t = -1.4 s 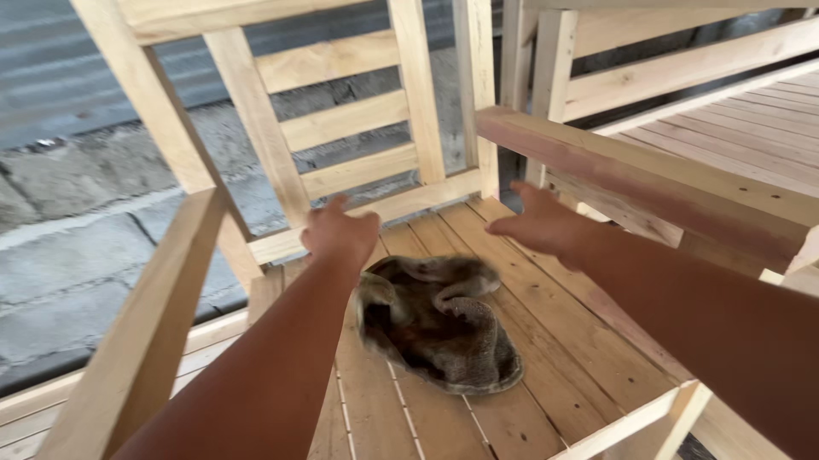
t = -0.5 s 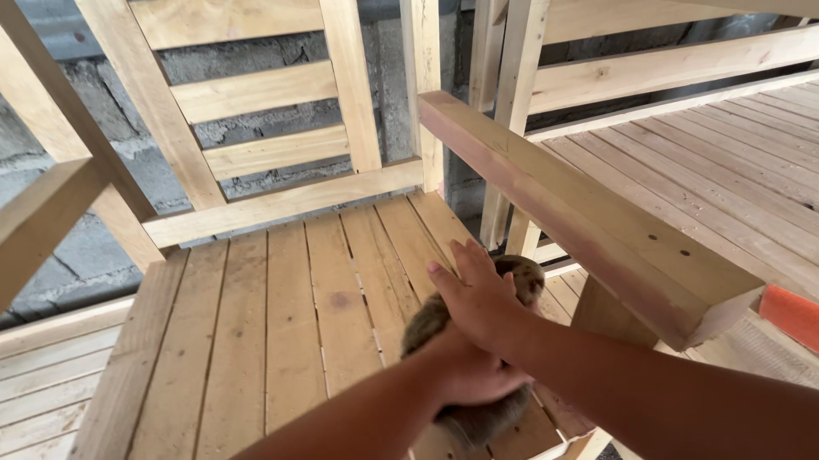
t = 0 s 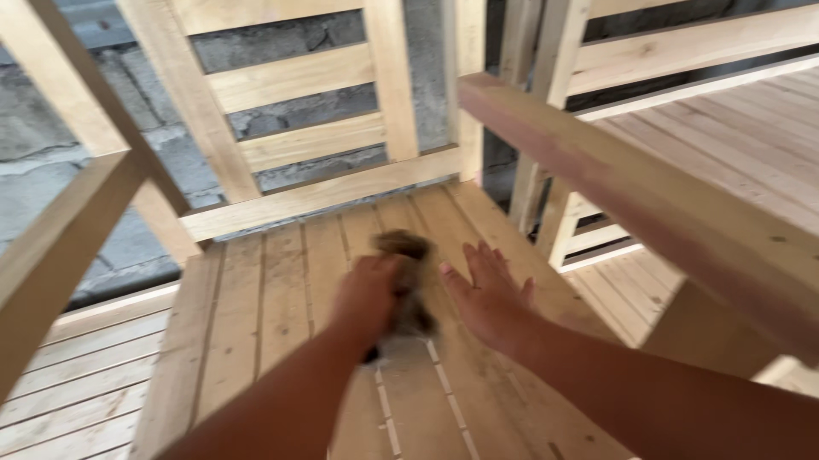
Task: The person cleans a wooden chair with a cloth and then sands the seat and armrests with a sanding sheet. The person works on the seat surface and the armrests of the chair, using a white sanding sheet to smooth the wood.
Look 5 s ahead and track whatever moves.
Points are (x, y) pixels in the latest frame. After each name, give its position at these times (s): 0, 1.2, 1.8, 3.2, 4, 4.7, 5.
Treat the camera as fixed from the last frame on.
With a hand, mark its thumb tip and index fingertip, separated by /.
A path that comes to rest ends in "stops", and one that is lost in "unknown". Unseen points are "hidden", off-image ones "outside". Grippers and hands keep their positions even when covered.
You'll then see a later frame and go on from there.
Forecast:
brown cleaning cloth: (399, 294) (160, 287) (305, 242) (474, 210) (417, 258) (525, 365) (479, 346)
left hand: (391, 283)/(399, 261) (196, 287)/(177, 280) (336, 237)/(314, 230) (516, 223)/(501, 232) (457, 266)/(437, 237) (615, 405)/(590, 371) (519, 380)/(496, 352)
right hand: (446, 271)/(470, 247) (397, 251)/(417, 236) (387, 259)/(399, 239) (532, 237)/(549, 230) (555, 245)/(576, 233) (569, 267)/(570, 243) (560, 272)/(554, 247)

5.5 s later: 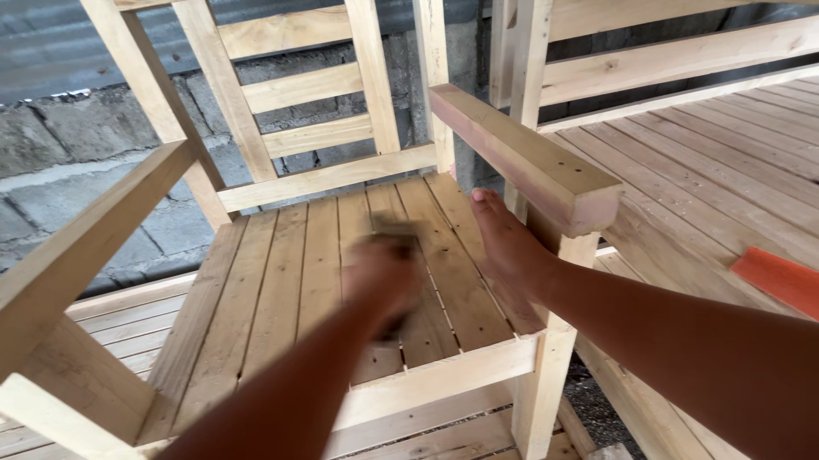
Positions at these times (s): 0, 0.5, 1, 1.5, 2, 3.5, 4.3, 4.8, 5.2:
brown cleaning cloth: (386, 275) (452, 329) (178, 364) (308, 322) (271, 269) (223, 275) (244, 293) (361, 289) (228, 344)
left hand: (408, 261)/(386, 247) (473, 325)/(453, 301) (206, 354)/(188, 338) (329, 319)/(299, 297) (310, 273)/(294, 256) (236, 272)/(225, 276) (260, 292)/(249, 284) (365, 288)/(358, 272) (245, 341)/(230, 332)
right hand: (480, 195)/(484, 192) (456, 215)/(464, 207) (400, 227)/(409, 218) (382, 234)/(396, 227) (375, 231)/(391, 227) (371, 217)/(391, 215) (362, 244)/(390, 218) (398, 269)/(396, 235) (385, 308)/(385, 270)

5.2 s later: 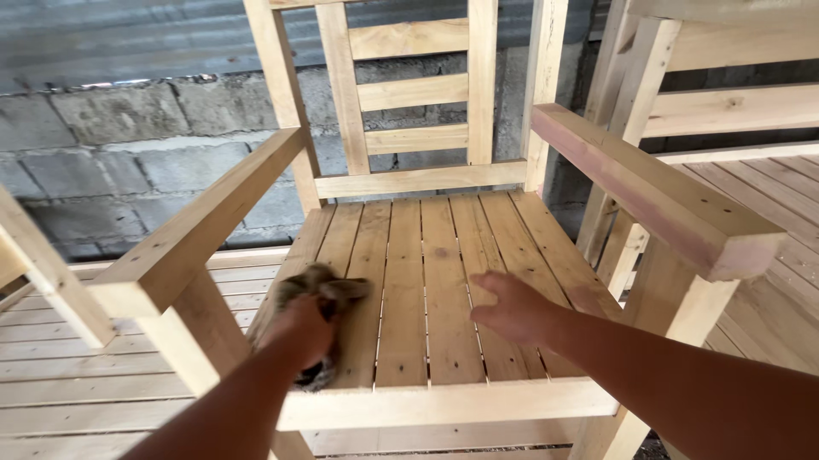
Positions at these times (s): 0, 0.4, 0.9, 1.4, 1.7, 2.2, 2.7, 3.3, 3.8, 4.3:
brown cleaning cloth: (317, 317) (380, 322) (383, 339) (380, 306) (376, 252) (365, 219) (250, 194) (203, 192) (239, 367) (289, 275)
wooden armchair: (422, 268) (422, 268) (427, 270) (418, 260) (414, 228) (413, 206) (427, 205) (420, 207) stops
left hand: (333, 317)/(320, 307) (422, 420)/(400, 321) (436, 409)/(424, 329) (423, 377)/(420, 304) (416, 313)/(401, 273) (417, 238)/(397, 216) (283, 192)/(265, 164) (238, 208)/(225, 170) (253, 368)/(254, 333) (315, 298)/(336, 257)
right hand: (472, 315)/(474, 277) (479, 418)/(459, 331) (471, 399)/(466, 332) (460, 362)/(452, 304) (451, 295)/(454, 266) (440, 313)/(444, 226) (433, 301)/(428, 217) (437, 297)/(431, 210) (431, 302)/(427, 211) (431, 300)/(426, 210)

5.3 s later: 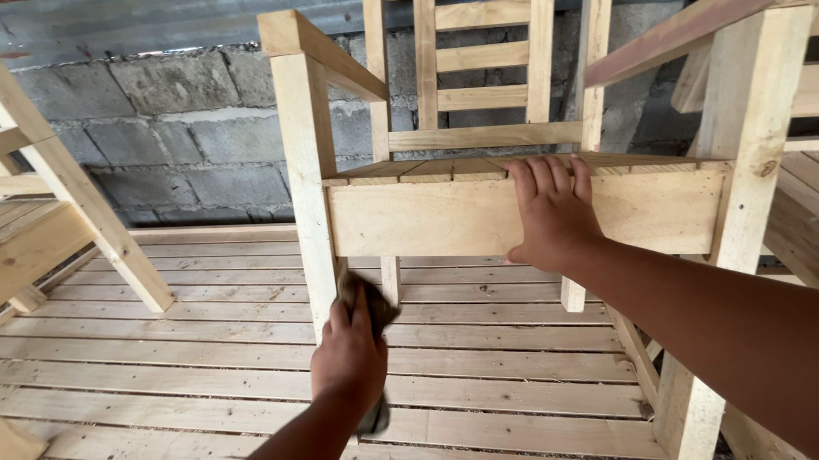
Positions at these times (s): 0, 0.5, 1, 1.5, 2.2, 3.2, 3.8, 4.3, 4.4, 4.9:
brown cleaning cloth: (366, 335) (373, 283) (366, 243) (545, 228) (660, 231) (677, 244) (650, 349) (653, 357) (651, 358) (656, 363)
left hand: (381, 334)/(354, 289) (381, 310)/(369, 268) (385, 231)/(345, 214) (572, 249)/(547, 208) (679, 266)/(691, 198) (712, 287)/(727, 254) (675, 395)/(696, 377) (676, 405)/(698, 389) (675, 404)/(699, 388) (678, 411)/(699, 396)
right hand: (507, 261)/(510, 167) (514, 264)/(517, 167) (525, 264)/(536, 159) (679, 280)/(687, 185) (768, 343)/(779, 254) outside outside outside outside outside

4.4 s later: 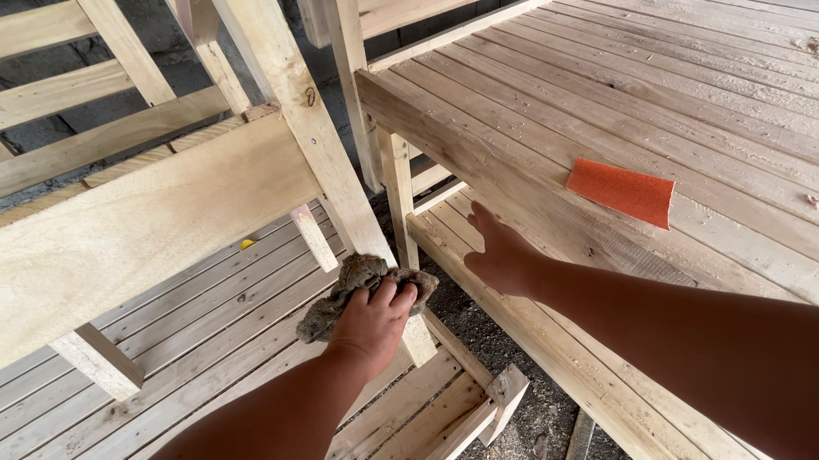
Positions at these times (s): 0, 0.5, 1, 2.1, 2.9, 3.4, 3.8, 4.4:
brown cleaning cloth: (362, 294) (367, 296) (368, 334) (349, 286) (407, 341) (429, 383) (405, 352) (372, 291)
left hand: (391, 322)/(403, 296) (394, 326)/(405, 302) (389, 369)/(408, 352) (311, 264)/(302, 239) (417, 339)/(410, 313) (438, 372)/(419, 364) (399, 344)/(391, 325) (367, 283)/(367, 270)
right hand: (472, 260)/(470, 195) (462, 262)/(463, 205) (479, 269)/(476, 213) (444, 255)/(442, 201) (444, 281)/(423, 233) (444, 283)/(417, 232) (434, 274)/(409, 226) (422, 268)/(401, 218)

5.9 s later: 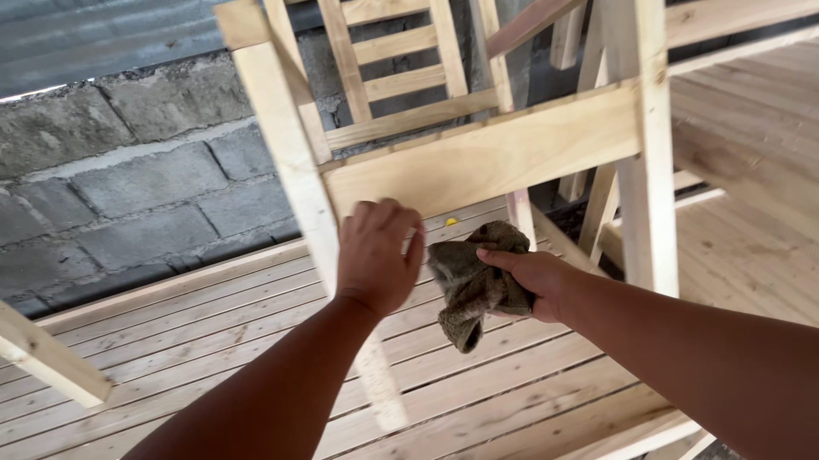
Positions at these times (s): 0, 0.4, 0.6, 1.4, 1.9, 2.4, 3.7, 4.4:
brown cleaning cloth: (479, 281) (438, 299) (419, 304) (386, 286) (424, 393) (375, 301) (380, 408) (316, 338)
wooden armchair: (448, 134) (448, 134) (453, 135) (437, 136) (428, 149) (417, 158) (374, 161) (350, 156)
left hand: (416, 236)/(415, 232) (291, 223)/(301, 245) (291, 215)/(311, 241) (348, 204)/(345, 217) (345, 208)/(347, 212) (349, 212)/(352, 215) (355, 220)/(347, 208) (329, 325)/(355, 335)
right hand: (478, 250)/(479, 263) (434, 276)/(436, 280) (420, 280)/(422, 287) (359, 299)/(381, 291) (404, 411)/(425, 391) (338, 330)/(390, 273) (383, 384)/(395, 376) (335, 259)/(308, 303)

